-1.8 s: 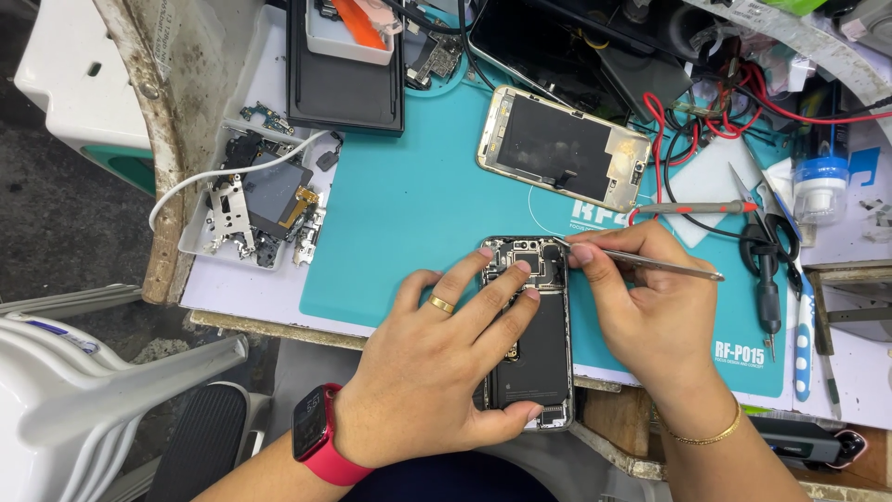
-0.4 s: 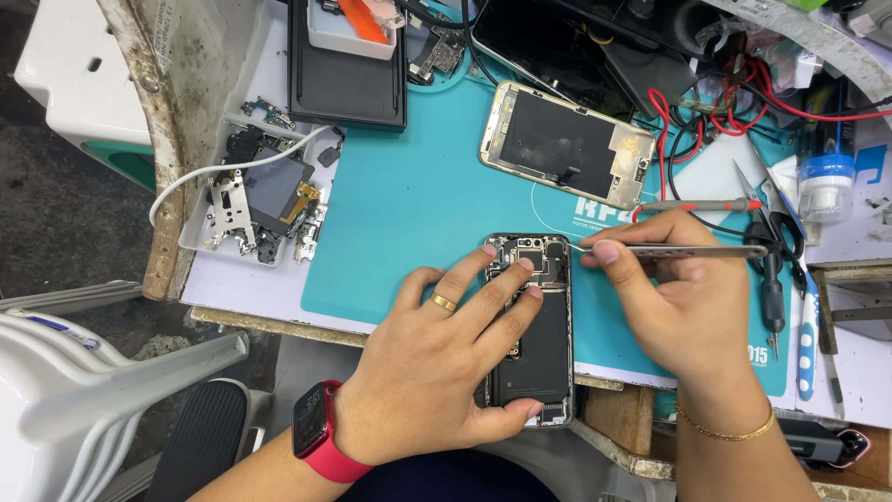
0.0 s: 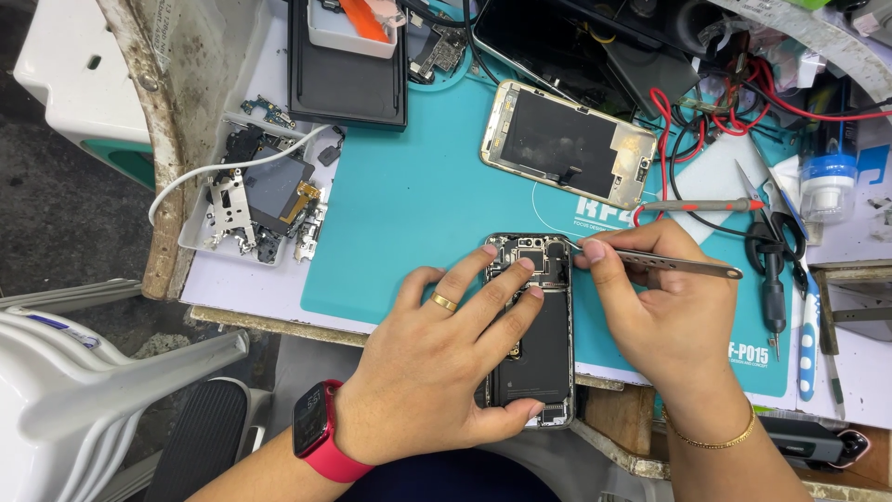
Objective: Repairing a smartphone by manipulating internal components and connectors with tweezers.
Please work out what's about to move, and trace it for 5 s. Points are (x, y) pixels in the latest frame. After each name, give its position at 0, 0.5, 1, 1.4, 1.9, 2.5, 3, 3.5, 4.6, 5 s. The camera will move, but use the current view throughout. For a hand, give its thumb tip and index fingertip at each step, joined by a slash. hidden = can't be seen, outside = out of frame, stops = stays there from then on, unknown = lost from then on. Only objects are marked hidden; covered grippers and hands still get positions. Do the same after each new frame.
metal tweezers: (655, 261) (648, 264) (668, 246) (657, 259) (652, 254) (656, 260) (649, 262) (662, 246) (657, 257) (651, 262)

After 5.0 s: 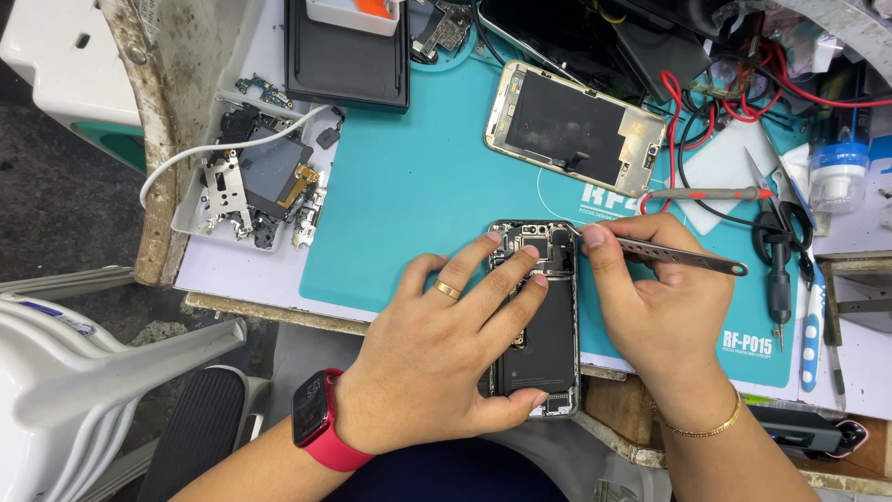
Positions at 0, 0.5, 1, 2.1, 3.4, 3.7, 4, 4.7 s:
metal tweezers: (658, 251) (665, 233) (668, 230) (676, 217) (669, 228) (691, 218) (683, 228) (660, 243)
left hand: (546, 398)/(540, 285) (546, 399)/(539, 285) (547, 397)/(539, 287) (556, 203)/(589, 212) (533, 197)/(588, 182) (565, 227)/(613, 217) outside/(629, 465) (552, 434)/(559, 287)
right hand: (595, 226)/(602, 236) (598, 222)/(599, 228) (601, 223)/(599, 227) (614, 213)/(615, 217) (604, 218)/(605, 229) (628, 204)/(620, 221) (621, 212)/(640, 217) (609, 212)/(618, 234)

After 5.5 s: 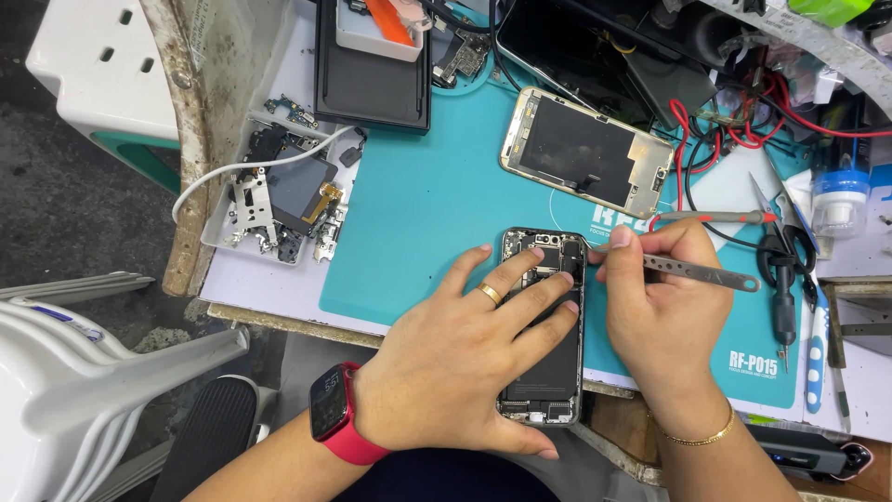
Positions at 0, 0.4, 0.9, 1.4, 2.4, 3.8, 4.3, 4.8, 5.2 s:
metal tweezers: (672, 266) (671, 265) (720, 253) (706, 276) (641, 311) (655, 290) (652, 284) (667, 279) (655, 283)
left hand: (553, 460)/(570, 308) (553, 451)/(571, 309) (563, 460)/(574, 309) (557, 350)/(547, 278) (571, 405)/(559, 283) stops
right hand: (623, 227)/(630, 253) (626, 227)/(632, 255) (673, 222)/(664, 240) (662, 235)/(655, 231) (611, 279)/(614, 280) (616, 264)/(615, 260) (610, 261)/(609, 256) (623, 257)/(620, 253) (613, 260)/(610, 257)

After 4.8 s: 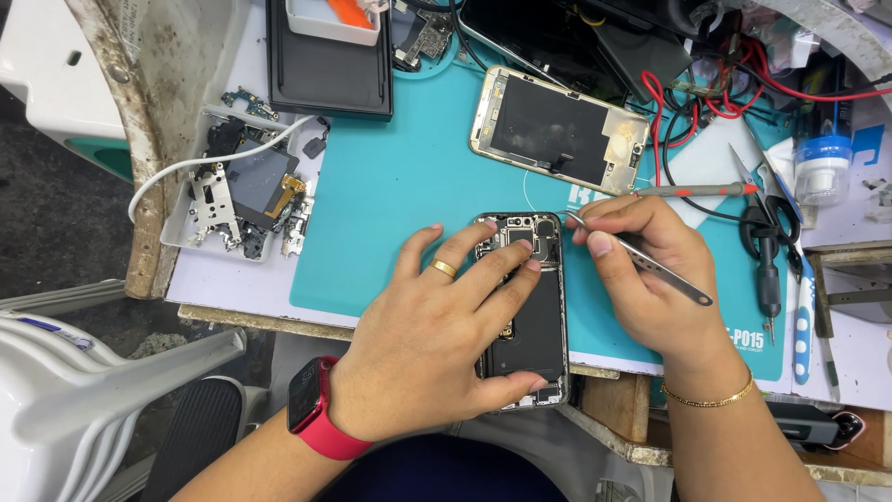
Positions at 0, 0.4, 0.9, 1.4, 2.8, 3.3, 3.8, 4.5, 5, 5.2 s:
metal tweezers: (640, 257) (629, 262) (622, 266) (626, 263) (640, 256) (635, 251) (650, 247) (632, 251) (651, 247) (644, 250)
right hand: (595, 236)/(593, 232) (586, 240)/(583, 237) (581, 240)/(579, 238) (582, 240)/(581, 237) (594, 230)/(594, 232) (585, 228)/(587, 228) (605, 221)/(607, 224) (583, 225)/(582, 227) (605, 219)/(605, 224) (599, 223)/(600, 228)

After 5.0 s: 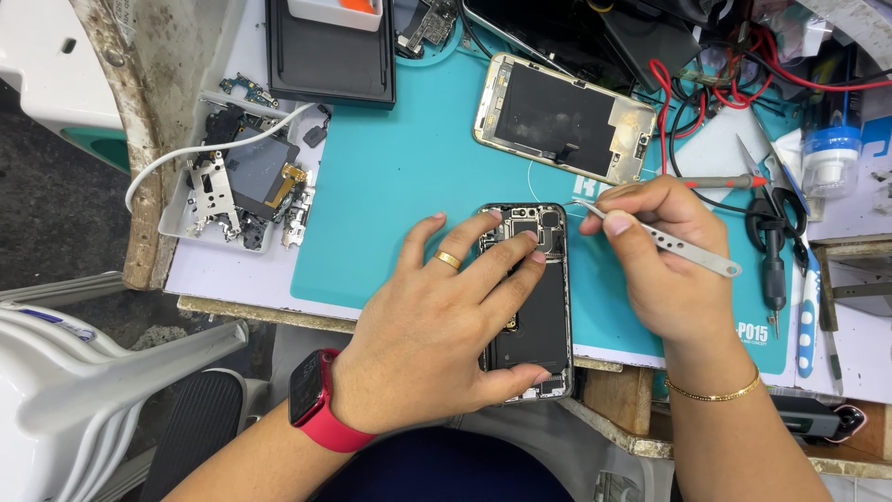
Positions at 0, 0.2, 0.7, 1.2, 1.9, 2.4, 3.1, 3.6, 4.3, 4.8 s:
metal tweezers: (658, 238) (650, 242) (645, 242) (637, 241) (632, 252) (632, 257) (688, 240) (661, 227) (650, 227) (645, 224)
right hand: (611, 211)/(611, 215) (605, 214)/(606, 219) (597, 215)/(593, 218) (585, 218)/(581, 215) (585, 225)/(584, 224) (589, 224)/(587, 226) (633, 222)/(627, 196) (596, 217)/(588, 212) (587, 212)/(578, 212) (583, 214)/(565, 213)

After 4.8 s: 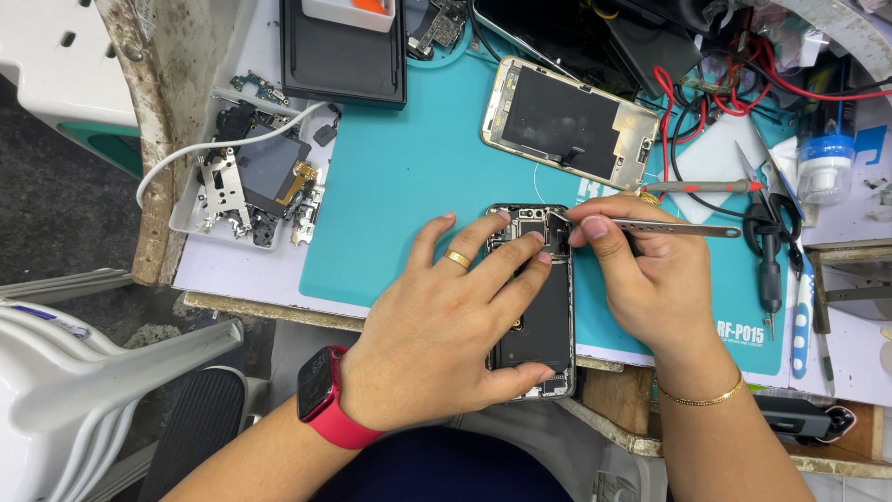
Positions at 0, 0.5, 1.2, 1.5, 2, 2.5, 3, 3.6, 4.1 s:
metal tweezers: (649, 226) (666, 225) (656, 225) (655, 224) (658, 224) (663, 224) (655, 224) (655, 285) (652, 298)
left hand: (551, 374)/(546, 257) (551, 373)/(547, 259) (551, 374)/(547, 257) (552, 373)/(545, 258) (554, 372)/(546, 257) (552, 371)/(545, 258) (552, 373)/(547, 257) (540, 317)/(539, 263) (511, 307)/(544, 277)
right hand: (589, 215)/(571, 215) (606, 218)/(613, 216) (603, 210)/(602, 215) (600, 206)/(596, 217) (604, 207)/(601, 216) (608, 206)/(607, 214) (596, 206)/(595, 213) (596, 294)/(585, 292) (591, 307)/(582, 293)

